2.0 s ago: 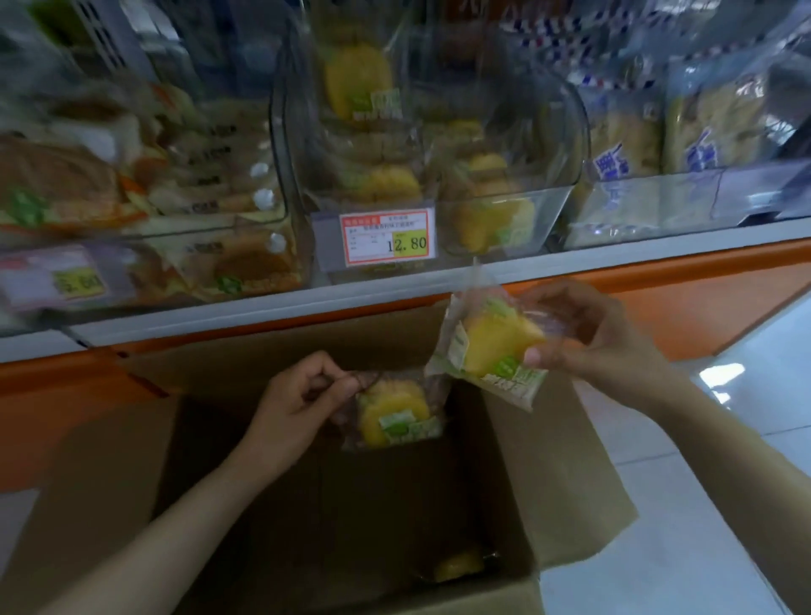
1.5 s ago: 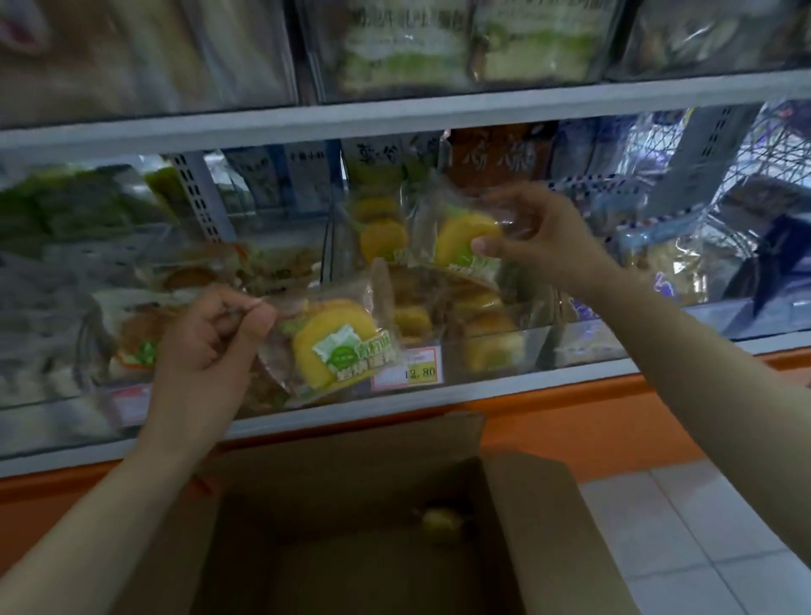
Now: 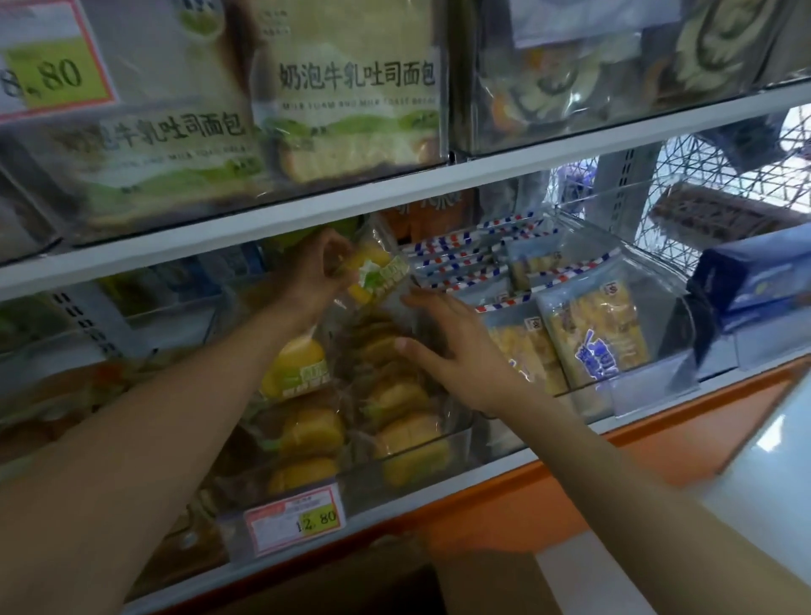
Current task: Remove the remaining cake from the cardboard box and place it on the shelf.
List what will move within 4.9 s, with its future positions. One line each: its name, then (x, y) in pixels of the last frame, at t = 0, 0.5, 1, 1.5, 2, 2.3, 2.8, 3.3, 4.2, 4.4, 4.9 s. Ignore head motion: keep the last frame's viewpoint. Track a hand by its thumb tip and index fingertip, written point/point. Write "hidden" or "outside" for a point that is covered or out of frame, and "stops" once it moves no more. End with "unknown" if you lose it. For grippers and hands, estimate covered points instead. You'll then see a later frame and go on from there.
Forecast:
wrapped round yellow cake: outside outside outside outside outside outside outside outside outside (457, 569) (486, 394)
wrapped round yellow cake: outside outside outside outside outside outside outside outside outside (348, 542) (390, 308)
left hand: (361, 277)/(353, 253) (352, 283)/(346, 261) (369, 267)/(366, 239) outside outside/(403, 612) outside outside outside outside (338, 530)/(357, 502) (386, 293)/(388, 273)
right hand: (400, 338)/(404, 296) (401, 339)/(398, 304) (405, 330)/(405, 306) outside outside/(429, 607) outside/(423, 605) outside outside outside (491, 547)/(450, 493) (528, 376)/(517, 372)

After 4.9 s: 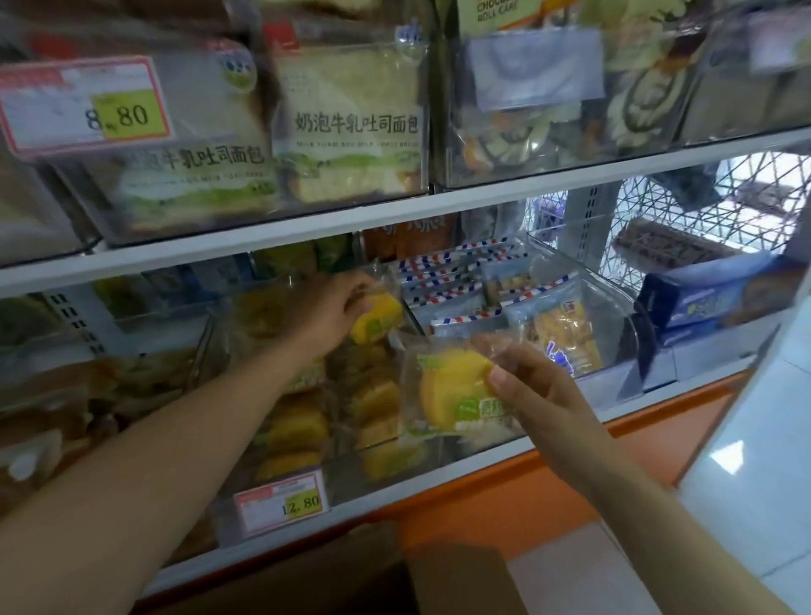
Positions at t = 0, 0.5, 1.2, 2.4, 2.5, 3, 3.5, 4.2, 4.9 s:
wrapped round yellow cake: (456, 389) (362, 339) (343, 361) (362, 358) stops
cake slice packet with striped edge: (488, 365) (488, 365) (488, 365) (492, 374) (498, 374) (511, 380) (503, 377) (511, 375) (515, 376)
left hand: (372, 303)/(374, 285) (314, 318)/(320, 289) (291, 395)/(284, 332) (481, 338)/(481, 334) (488, 350)/(486, 345) (506, 332)/(498, 333) (496, 332)/(492, 326) (498, 327)/(496, 314) (502, 334)/(499, 322)
right hand: (490, 372)/(482, 369) (375, 313)/(377, 276) (319, 371)/(355, 294) (494, 313)/(497, 317) (489, 299)/(493, 307) (490, 314)/(483, 314) (473, 298)/(466, 293) (496, 297)/(488, 311) (467, 306)/(468, 301)

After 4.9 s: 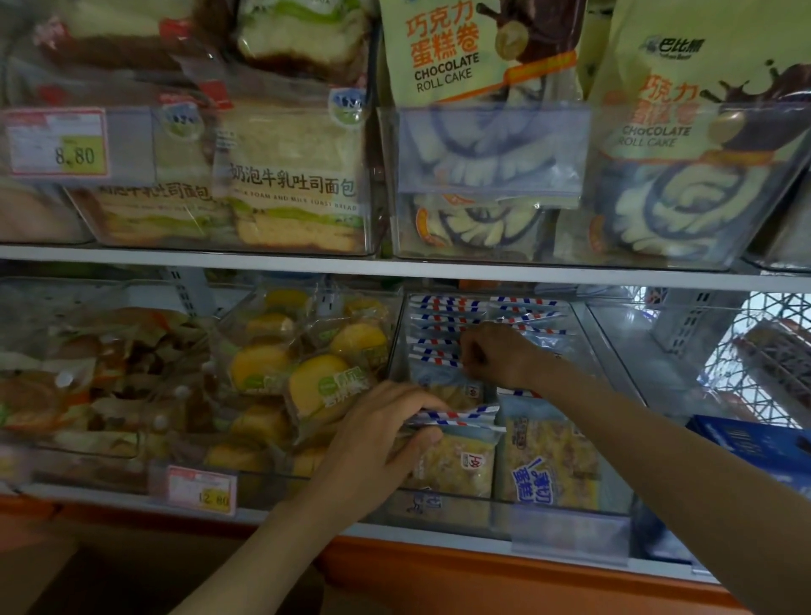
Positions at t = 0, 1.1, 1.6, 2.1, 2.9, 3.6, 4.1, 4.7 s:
cake slice packet with striped edge: (450, 472) (453, 442) (445, 444) (444, 434) (456, 446) (478, 436) stops
cake slice packet with striped edge: (549, 462) (549, 462) (549, 462) (549, 462) (549, 462) (549, 457) (556, 475) (561, 475)
left hand: (443, 422)/(453, 405) (443, 392)/(444, 370) (439, 395)/(443, 367) (447, 375)/(442, 323) (442, 403)/(410, 344) (507, 411)/(495, 361) (540, 443)/(549, 440) (547, 433)/(551, 420)
right hand: (469, 366)/(468, 362) (461, 381)/(443, 369) (455, 346)/(455, 339) (461, 336)/(453, 321) (438, 367)/(447, 323) (559, 398)/(555, 392) (550, 392)/(547, 393) (555, 374)/(549, 371)

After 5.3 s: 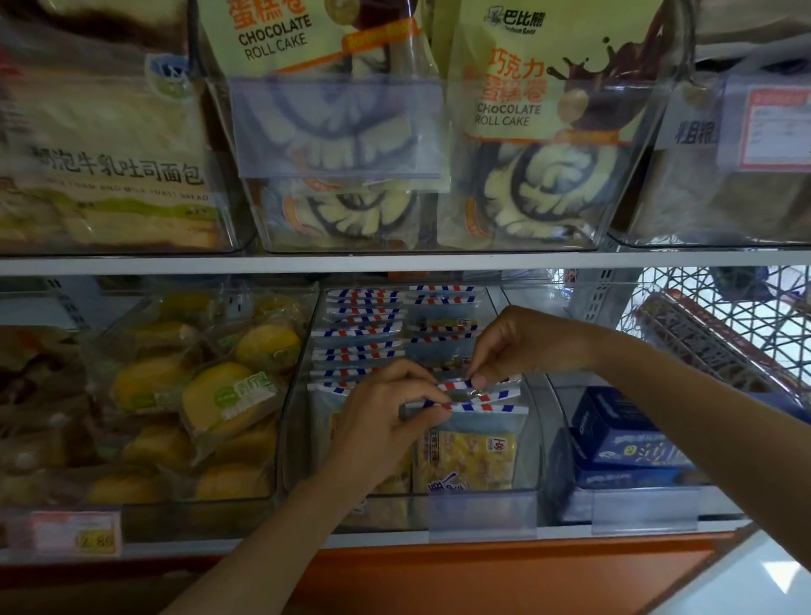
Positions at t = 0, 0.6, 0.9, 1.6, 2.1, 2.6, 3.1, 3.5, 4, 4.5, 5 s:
cake slice packet with striped edge: (469, 457) (470, 463) (469, 462) (462, 428) (460, 440) (461, 440) (460, 442) (459, 442) (460, 421) (457, 443) (457, 443)
left hand: (448, 411)/(452, 402) (443, 425)/(452, 411) (441, 425)/(448, 411) (439, 369)/(445, 362) (439, 377)/(437, 373) (451, 385)/(437, 357) (446, 388)/(435, 362) (447, 388)/(436, 361) (446, 352)/(423, 314) (408, 390)/(373, 342) (344, 397)/(308, 338)
right hand: (471, 384)/(463, 380) (457, 377)/(459, 368) (458, 372)/(458, 358) (462, 326)/(466, 325) (455, 355)/(461, 364) (452, 320)/(458, 324) (458, 336)/(452, 328) (455, 331)/(457, 331) (455, 307)/(447, 303) (406, 397)/(424, 324) (365, 347)/(374, 308)

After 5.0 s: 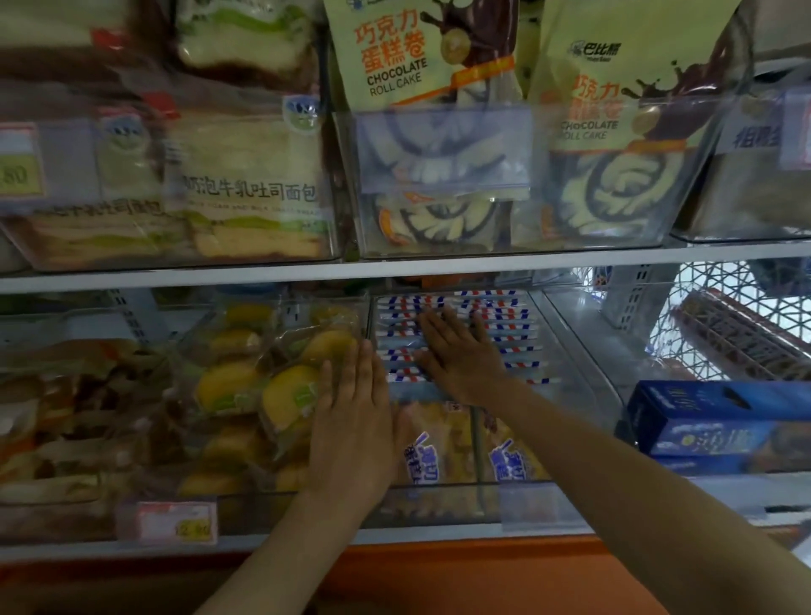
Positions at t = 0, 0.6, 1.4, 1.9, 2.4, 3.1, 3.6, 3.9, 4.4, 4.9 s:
wrapped round yellow cake: (291, 397) (291, 397) (291, 397) (291, 397) (291, 397) (292, 388) (310, 365) (305, 354) (268, 366) (268, 374)
blue biscuit box: (722, 420) (722, 420) (716, 425) (711, 423) (696, 425) (696, 425) (696, 425) hidden hidden hidden
left hand: (412, 395)/(374, 340) (620, 433)/(592, 353) (675, 462)/(648, 366) (672, 464)/(660, 360) (495, 440)/(488, 392) (228, 400)/(220, 332) (230, 404)/(220, 329) (236, 400)/(221, 329) (206, 397)/(165, 321) (160, 399)/(155, 341)
right hand: (418, 350)/(422, 314) outside (780, 450)/(798, 378) (790, 447)/(805, 377) (685, 447)/(676, 355) (285, 409)/(291, 341) (300, 376)/(306, 312) (288, 368)/(302, 305) (251, 376)/(270, 307) (196, 398)/(216, 341)

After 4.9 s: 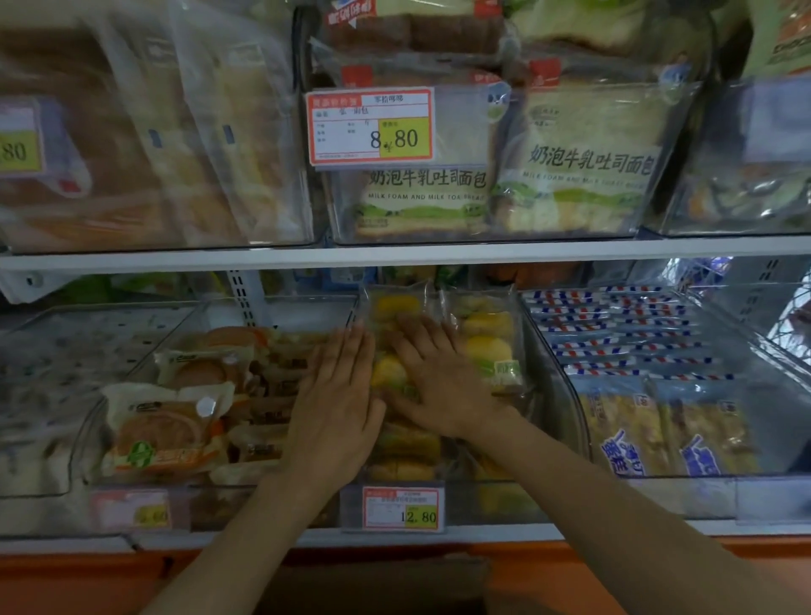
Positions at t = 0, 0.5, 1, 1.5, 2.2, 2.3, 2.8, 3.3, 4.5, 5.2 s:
wrapped brown pancake: (226, 340) (226, 340) (226, 340) (226, 340) (226, 340) (226, 340) (226, 340) (226, 340) (227, 327) (212, 322)
left hand: (380, 381)/(366, 323) (431, 387)/(429, 322) (452, 464)/(432, 397) (439, 462)/(418, 410) (185, 481)/(201, 421) (129, 455)/(146, 401) (145, 444)/(145, 380) (154, 442)/(150, 391) (160, 450)/(166, 372) (162, 447)/(159, 371)
right hand: (381, 385)/(388, 329) (456, 373)/(452, 307) (471, 464)/(473, 398) (466, 446)/(451, 389) (277, 473)/(293, 403) (178, 463)/(187, 389) (153, 384)/(164, 353) (149, 410)/(171, 374) (222, 330)/(248, 320) (224, 306)/(246, 288)

